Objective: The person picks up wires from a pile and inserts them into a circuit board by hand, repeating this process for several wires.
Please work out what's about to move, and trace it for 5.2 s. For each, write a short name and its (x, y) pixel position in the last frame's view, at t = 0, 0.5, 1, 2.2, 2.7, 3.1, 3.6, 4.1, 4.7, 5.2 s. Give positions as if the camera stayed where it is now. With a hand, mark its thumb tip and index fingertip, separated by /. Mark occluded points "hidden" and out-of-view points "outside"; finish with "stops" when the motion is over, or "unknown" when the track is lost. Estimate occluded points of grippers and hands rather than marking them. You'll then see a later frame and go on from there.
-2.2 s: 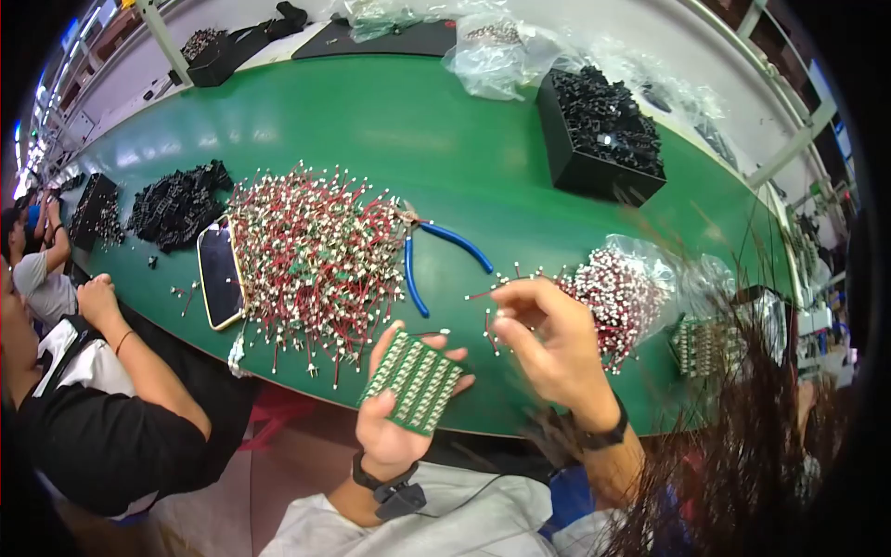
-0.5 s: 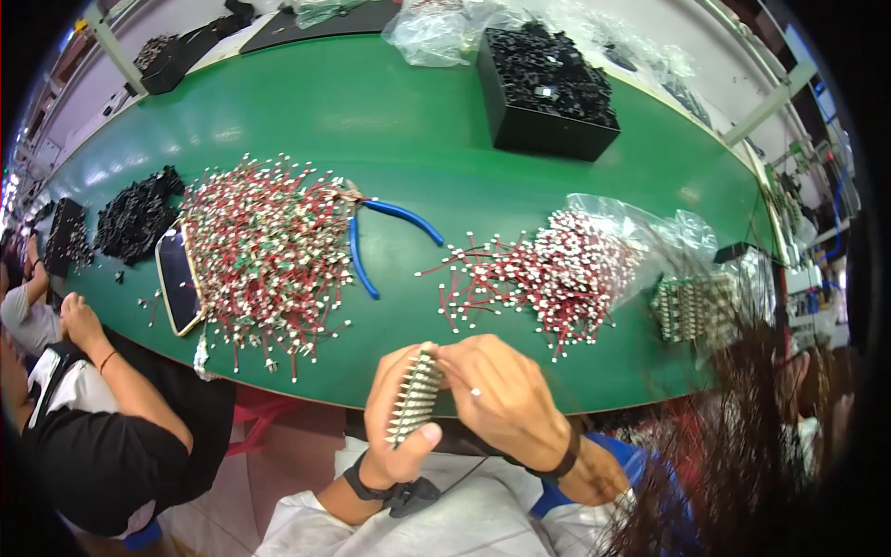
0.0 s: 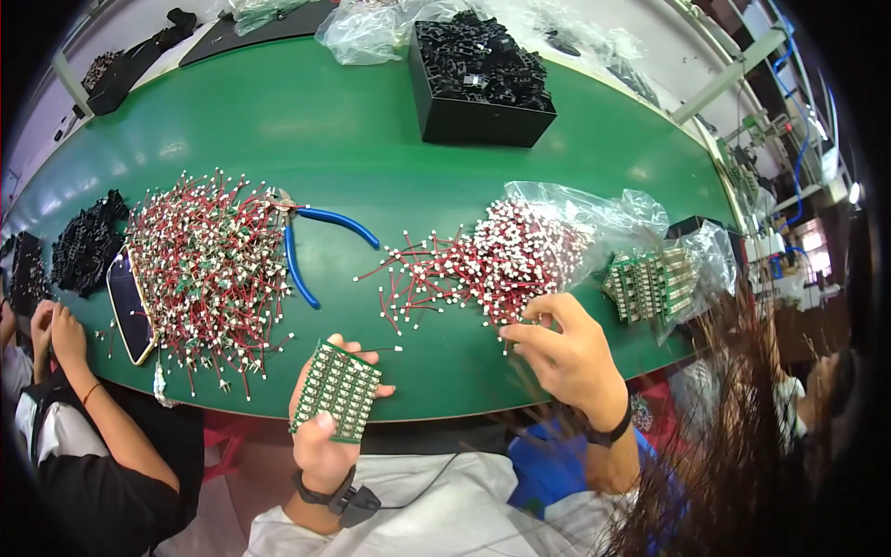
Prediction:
green circuit board: (336, 391) (364, 384) (367, 384) (380, 399) (347, 390) (355, 388) (357, 382) (383, 382) (395, 393) (383, 399)
red wire with white connectors: (373, 350) (406, 340) hidden hidden hidden hidden hidden hidden hidden hidden
red wire with white connectors: hidden (496, 321) (416, 339) (430, 367) (399, 356) (406, 356) (410, 345) hidden hidden hidden
red wire with white connectors: hidden hidden hidden hidden hidden (522, 281) (472, 332) (427, 346) stops
left hand: (330, 417)/(337, 338) (352, 403)/(369, 329) (368, 409)/(373, 328) (404, 426)/(377, 342) (347, 417)/(349, 335) (351, 413)/(358, 333) (357, 402)/(355, 324) (397, 412)/(378, 331) (402, 416)/(391, 340) (396, 420)/(382, 345)
right hand: (522, 349)/(512, 333) (500, 331)/(494, 325) (411, 360)/(406, 348) (415, 370)/(408, 362) (529, 297)/(533, 277) (519, 280)/(526, 277) (474, 337)/(466, 331) (409, 366)/(405, 358) (422, 373)/(420, 365) (411, 375)/(409, 365)

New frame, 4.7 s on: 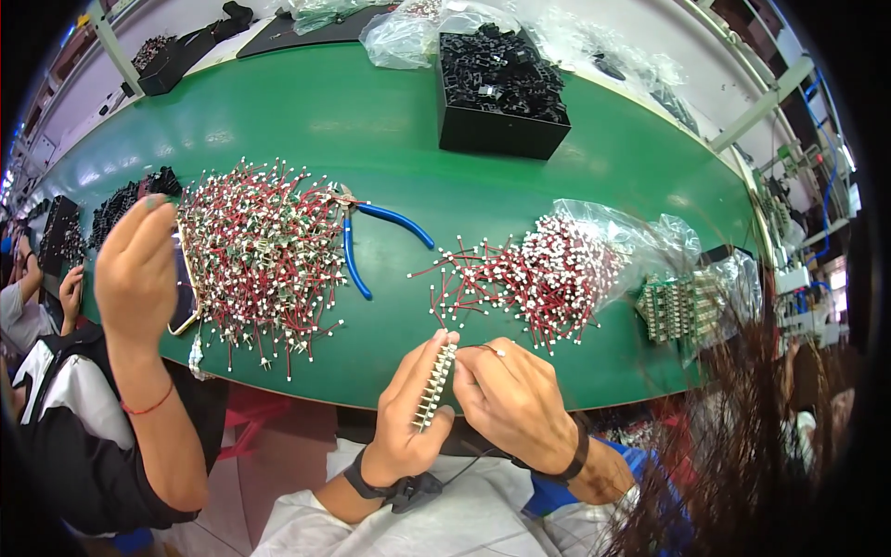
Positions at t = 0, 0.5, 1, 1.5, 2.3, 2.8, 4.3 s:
green circuit board: (436, 386) (424, 390) (388, 377) (404, 366) (426, 383) (415, 392) (411, 365)
red wire with white connectors: (477, 348) (476, 346) (431, 354) hidden hidden hidden hidden
red wire with white connectors: hidden hidden (537, 298) (512, 311) (469, 346) (457, 352) (461, 331)
left hand: (439, 409)/(439, 335) (432, 412)/(430, 339) (392, 403)/(381, 321) (406, 389)/(402, 310) (436, 409)/(427, 334) (427, 416)/(412, 338) (406, 388)/(409, 318)
right hand: (465, 368)/(465, 360) (454, 369)/(455, 359) (552, 304)/(551, 290) (514, 314)/(514, 309) (448, 370)/(450, 369) (443, 367)/(440, 358) (458, 341)/(457, 333)

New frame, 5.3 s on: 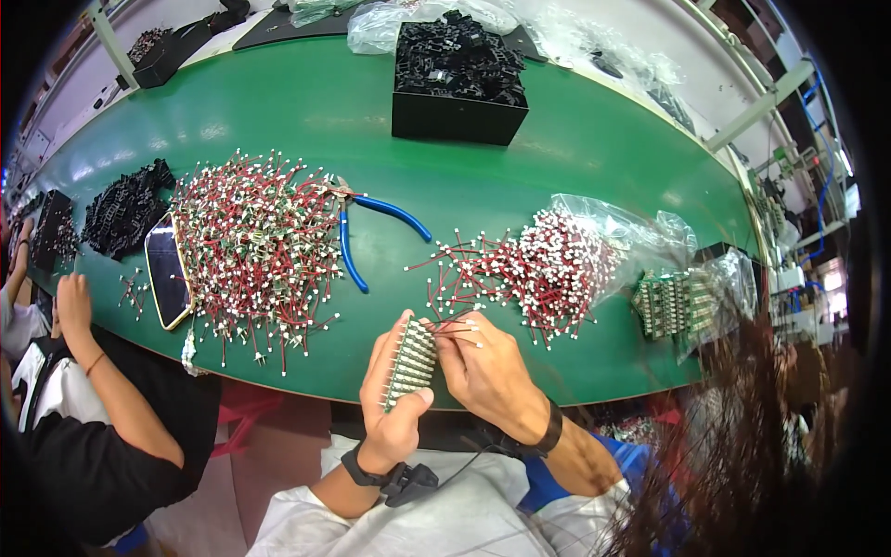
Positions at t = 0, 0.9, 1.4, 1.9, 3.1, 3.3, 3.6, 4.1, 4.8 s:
green circuit board: (412, 365) (367, 356) (390, 367) (400, 375) (350, 364) (350, 365) (352, 361) (372, 355) (389, 364)
red wire with white connectors: (457, 338) (434, 352) (449, 344) (449, 352) (417, 339) (417, 339) (418, 338) (419, 328) hidden
red wire with white connectors: hidden hidden hidden hidden hidden (438, 308) (437, 309) (450, 324) (436, 336)
left hand: (421, 397)/(408, 314) (361, 381)/(360, 311) (394, 402)/(376, 316) (410, 410)/(390, 323) (346, 388)/(341, 321) (346, 386)/(343, 320) (346, 383)/(345, 319) (368, 376)/(365, 314) (393, 398)/(395, 326)
right hand: (443, 344)/(444, 333) (436, 355)/(437, 349) (439, 351)/(440, 340) (439, 357)/(437, 352) (459, 308)/(452, 303) (463, 304)/(453, 299) (447, 307)/(442, 304) (450, 324)/(445, 312) (426, 354)/(424, 342)

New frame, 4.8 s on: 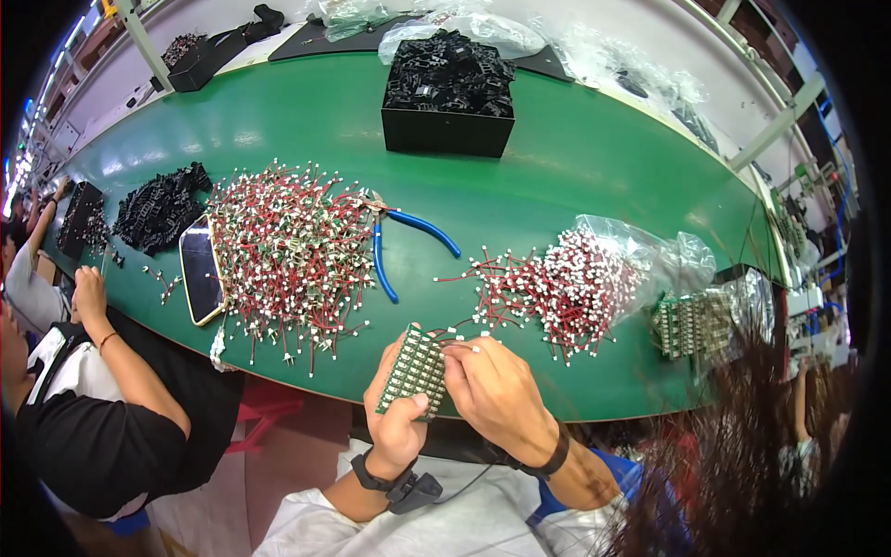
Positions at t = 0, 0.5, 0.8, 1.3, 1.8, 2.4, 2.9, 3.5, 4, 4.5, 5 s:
green circuit board: (414, 372) (424, 376) (421, 377) (416, 379) (378, 365) (390, 364) (403, 365) (413, 375) (412, 380) (376, 367) (374, 367)
red wire with white connectors: (461, 347) (470, 350) (466, 348) (458, 351) (436, 341) (454, 346) hidden hidden hidden hidden hidden
red wire with white connectors: hidden hidden hidden hidden (497, 324) (493, 312) (451, 357) (457, 344) (458, 349) hidden hidden
red wire with white connectors: hidden hidden hidden hidden hidden hidden hidden hidden hidden (491, 290) (453, 279)
left hand: (415, 404)/(421, 336) (434, 405)/(423, 332) (431, 406)/(422, 335) (428, 409)/(415, 338) (384, 397)/(374, 326) (386, 387)/(386, 322) (398, 390)/(396, 325) (419, 407)/(407, 332) (422, 409)/(405, 335) (382, 396)/(367, 323) (372, 389)/(362, 324)
right hand: (450, 364)/(449, 352) (458, 368)/(456, 360) (454, 367)/(451, 362) (452, 368)/(450, 364) (503, 336)/(502, 323) (493, 315)/(497, 307) (449, 366)/(457, 358) (449, 360)/(447, 347) (450, 366)/(447, 356) (504, 300)/(504, 292) (472, 281)/(475, 271)

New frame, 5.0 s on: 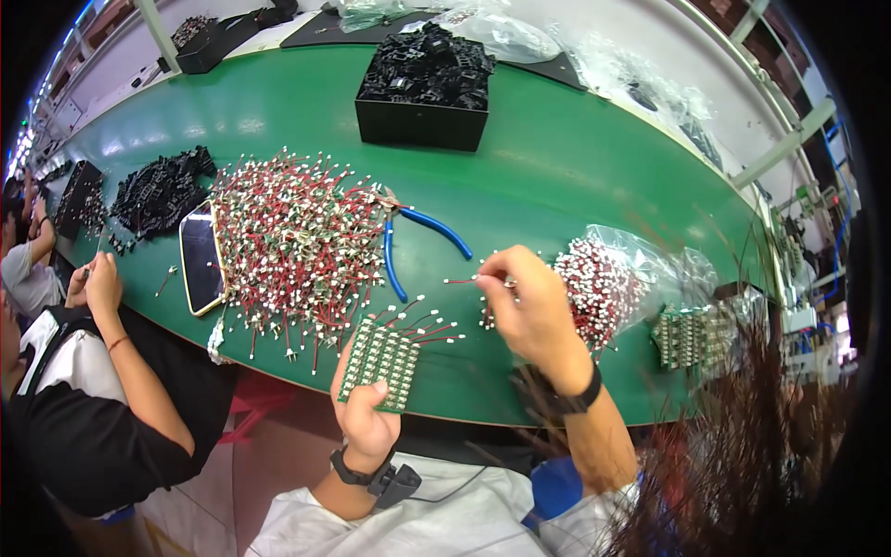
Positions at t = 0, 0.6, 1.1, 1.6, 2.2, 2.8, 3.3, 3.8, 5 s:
green circuit board: (379, 366) (405, 373) (412, 378) (411, 377) (417, 387) (381, 369) (408, 361) (430, 373) (432, 384)
red wire with white connectors: (464, 281) (465, 348) (463, 353) (469, 355) (466, 365) (450, 357) (474, 352) hidden hidden
red wire with white connectors: hidden hidden hidden hidden hidden hidden (524, 243) (461, 356) (466, 352)
left hand: (376, 389)/(368, 322) (404, 406)/(394, 327) (420, 413)/(411, 333) (413, 409)/(405, 331) (427, 414)/(416, 340) (375, 395)/(372, 326) (406, 384)/(397, 305) (443, 396)/(425, 318) (441, 400)/(425, 329)
right hand: (482, 284)/(487, 275) (454, 364)/(456, 357) (455, 371)/(451, 356) (458, 371)/(458, 364) (458, 377)/(456, 365) (487, 330)/(479, 313) (516, 244)/(522, 239) (453, 363)/(455, 356) (454, 370)/(452, 362)

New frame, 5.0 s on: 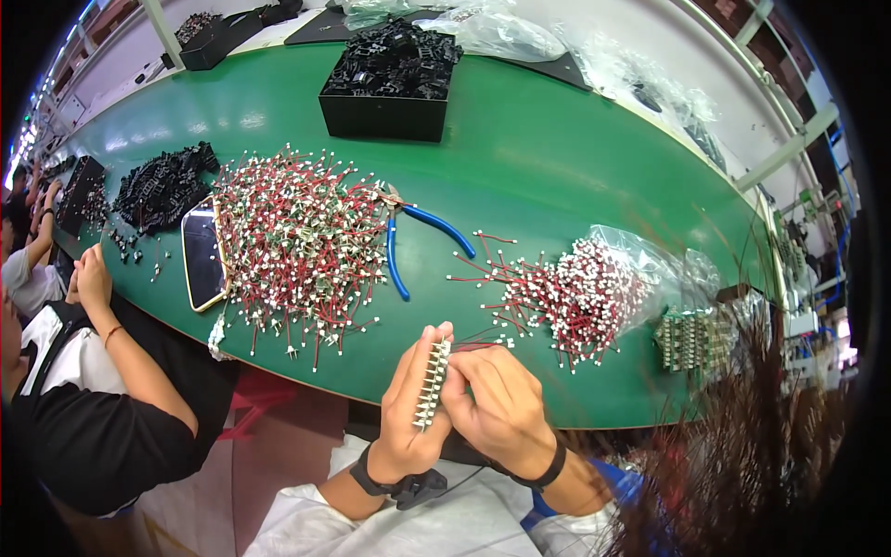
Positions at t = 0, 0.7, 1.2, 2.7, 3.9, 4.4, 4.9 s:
green circuit board: (433, 383) (411, 386) (379, 372) (431, 364) (386, 369) (383, 361) (419, 363)
red wire with white connectors: (468, 351) (445, 353) (442, 366) hidden hidden hidden hidden
red wire with white connectors: (496, 237) (496, 237) (483, 245) (471, 338) (439, 358) (440, 354) hidden
red wire with white connectors: hidden hidden hidden hidden hidden (504, 268) (446, 371)
left hand: (442, 400)/(427, 327) (419, 412)/(405, 333) (383, 405)/(373, 316) (445, 386)/(427, 314) (393, 398)/(374, 318) (390, 387)/(373, 309) (431, 383)/(411, 317)
right hand: (455, 369)/(453, 361) (454, 350)/(454, 346) (479, 248)/(481, 241) (454, 357)/(456, 350) (475, 323)/(477, 309) (512, 265)/(506, 249) (436, 383)/(445, 374)

